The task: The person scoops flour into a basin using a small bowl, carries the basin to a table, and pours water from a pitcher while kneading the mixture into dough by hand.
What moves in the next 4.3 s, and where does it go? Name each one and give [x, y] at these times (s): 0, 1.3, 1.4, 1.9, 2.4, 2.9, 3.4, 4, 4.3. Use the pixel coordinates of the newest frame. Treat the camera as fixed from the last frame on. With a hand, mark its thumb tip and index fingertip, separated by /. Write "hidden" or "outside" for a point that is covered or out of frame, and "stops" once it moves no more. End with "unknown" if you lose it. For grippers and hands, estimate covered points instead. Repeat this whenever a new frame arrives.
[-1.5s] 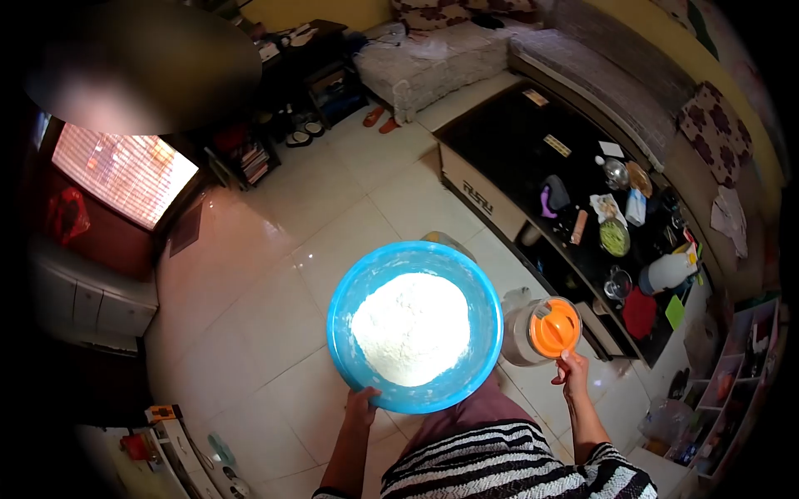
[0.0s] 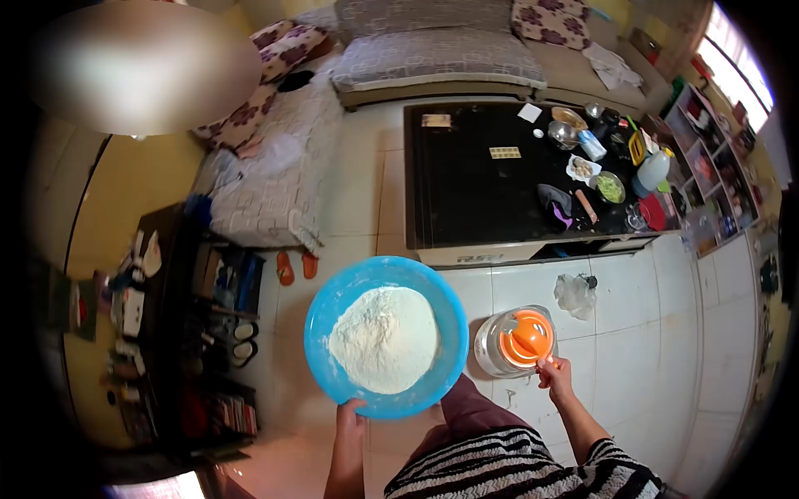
blue plastic basin of flour: [387, 337] [446, 165] [451, 162] [458, 164] stops
clear pitcher with orange lid: [517, 342] [504, 196] [504, 190] [488, 169] [474, 154] [470, 151] stops
left hand: [362, 402]/[356, 384] [405, 173]/[407, 170] [410, 170]/[412, 167] [418, 162]/[421, 162] [413, 158]/[413, 164] [424, 152]/[427, 154] [432, 151]/[437, 148] [442, 153]/[448, 147] [446, 153]/[449, 150]
right hand: [542, 362]/[540, 371] [510, 208]/[510, 218] [509, 200]/[508, 212] [487, 174]/[486, 182] [471, 155]/[470, 167] [467, 149]/[470, 168] [458, 142]/[458, 160] stops

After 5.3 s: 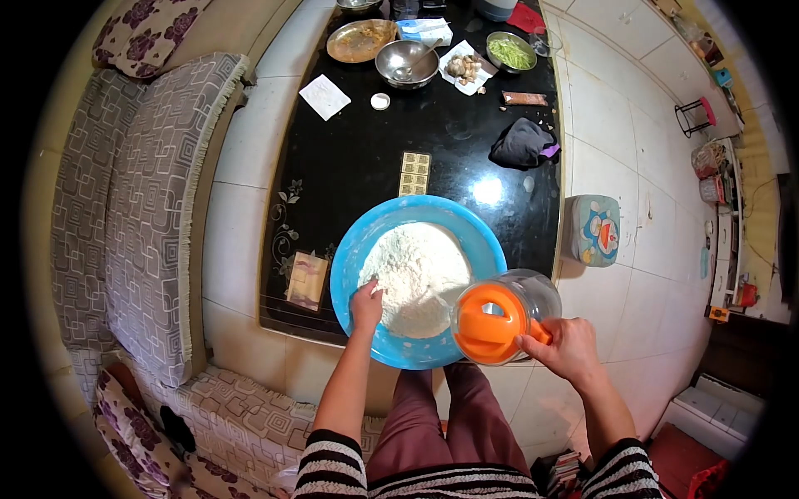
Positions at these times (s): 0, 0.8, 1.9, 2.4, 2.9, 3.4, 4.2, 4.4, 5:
clear pitcher with orange lid: [504, 317] [511, 310] [517, 303] [518, 306] [517, 306] [517, 302] [521, 297] stops
left hand: [382, 291]/[374, 281] [425, 278]/[425, 270] [391, 297]/[398, 279] [392, 294]/[395, 279] [387, 289]/[402, 275] [403, 322]/[407, 294] [403, 273]/[392, 251] [436, 318]/[435, 295] [426, 325]/[426, 296]
right hand: [523, 341]/[548, 342] [532, 334]/[555, 336] [534, 328]/[557, 329] [535, 331]/[558, 331] [534, 331]/[557, 330] [536, 326]/[559, 326] [539, 323]/[561, 322] stops

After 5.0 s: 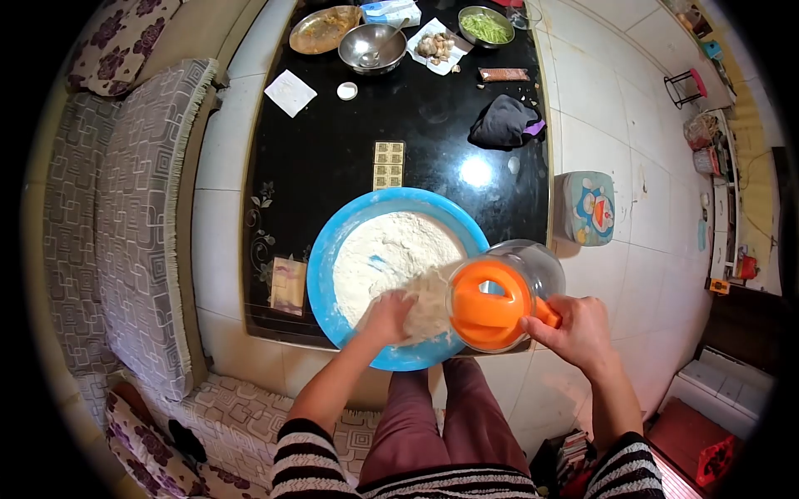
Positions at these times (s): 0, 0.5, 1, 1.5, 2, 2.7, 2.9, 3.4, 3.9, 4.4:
clear pitcher with orange lid: [504, 297] [506, 299] [503, 296] [510, 299] [523, 288] [527, 287] [525, 290] [523, 291] [531, 282] [532, 285]
left hand: [412, 324]/[411, 293] [444, 265]/[428, 232] [374, 307]/[372, 284] [393, 323]/[384, 301] [444, 317]/[449, 303] [422, 302]/[430, 290] [393, 254]/[402, 238] [419, 343]/[422, 323] [389, 278]/[373, 248] [438, 298]/[436, 267]
right hand: [528, 323]/[554, 321] [529, 325]/[555, 326] [520, 326]/[546, 321] [528, 329]/[554, 323] [547, 312]/[570, 313] [553, 312]/[574, 314] [550, 313]/[571, 316] [542, 317]/[565, 314] [545, 309]/[569, 307] [550, 307]/[577, 307]

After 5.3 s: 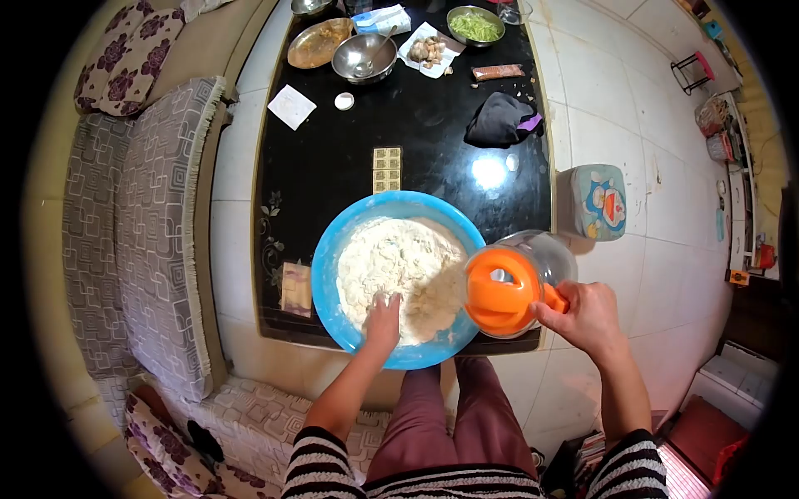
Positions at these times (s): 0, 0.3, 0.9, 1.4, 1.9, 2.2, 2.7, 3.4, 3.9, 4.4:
blue plastic basin of flour: [399, 279] [403, 269] [405, 262] stops
clear pitcher with orange lid: [517, 284] [513, 286] [503, 289] [506, 287] [523, 254] [528, 244] [531, 265] [536, 285] [508, 304] [505, 306]
left hand: [389, 326]/[396, 295] [400, 278]/[408, 252] [379, 319]/[375, 296] [403, 315]/[373, 290] [391, 295]/[372, 273] [422, 283]/[410, 253] [435, 270]/[445, 252] [416, 264]/[426, 250] [436, 289]/[439, 279] [373, 290]/[354, 250]

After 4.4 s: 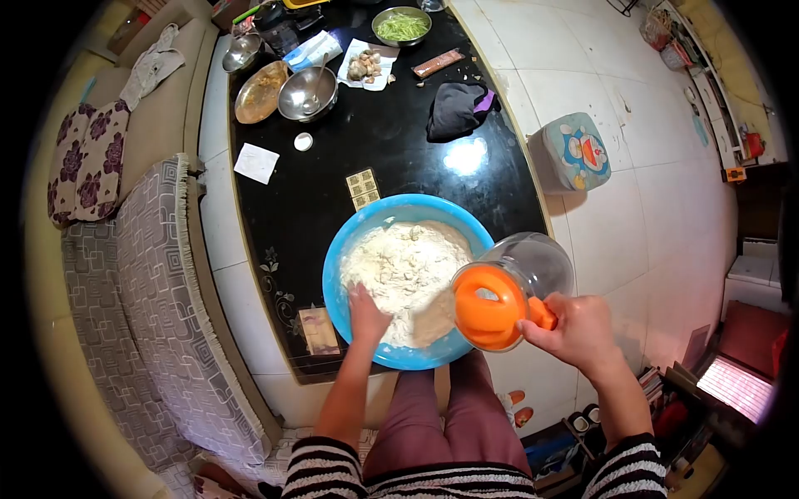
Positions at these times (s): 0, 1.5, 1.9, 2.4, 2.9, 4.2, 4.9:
clear pitcher with orange lid: [511, 292] [505, 271] [503, 257] [508, 255] [483, 237] [514, 235] [517, 239]
left hand: [389, 310]/[359, 279] [388, 271]/[359, 253] [412, 287]/[412, 263] [428, 259]/[423, 234] [414, 288]/[428, 275] [389, 285]/[355, 252] [373, 291]/[354, 264]
right hand: [528, 323]/[552, 319] [512, 302]/[542, 297] [517, 282]/[546, 279] [521, 276]/[549, 275] [493, 261]/[525, 257] [543, 250]/[567, 260] [547, 254]/[570, 262]

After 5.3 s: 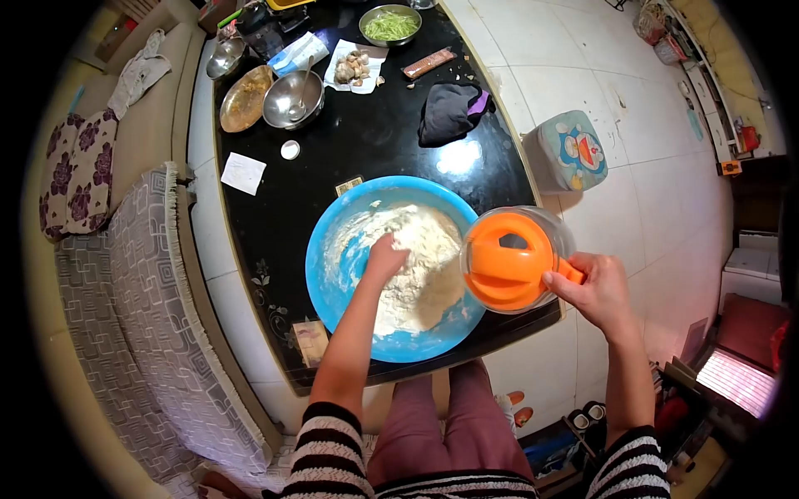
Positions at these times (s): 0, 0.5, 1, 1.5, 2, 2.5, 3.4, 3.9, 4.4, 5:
blue plastic basin of flour: [397, 268] [397, 268] [380, 270] [369, 270] stops
clear pitcher with orange lid: [517, 259] [518, 256] [524, 263] [500, 271] [458, 288] [431, 295] [461, 289] [484, 277] [493, 274] [484, 275]
left hand: [405, 249]/[394, 231] [458, 273]/[452, 262] [366, 323]/[377, 294] [383, 312]/[342, 295] [350, 279]/[339, 251] [354, 302]/[323, 282] [371, 279]/[386, 259] [408, 303]/[414, 289] [388, 303]/[389, 272] [380, 281]/[382, 259]
right hand: [550, 276]/[573, 284] [552, 275]/[575, 280] [553, 281]/[575, 286] [533, 291]/[560, 290] [482, 313]/[516, 303] [434, 338]/[469, 324] [486, 312]/[518, 304] [520, 294]/[544, 300] [526, 292]/[553, 297] [517, 295]/[544, 298]

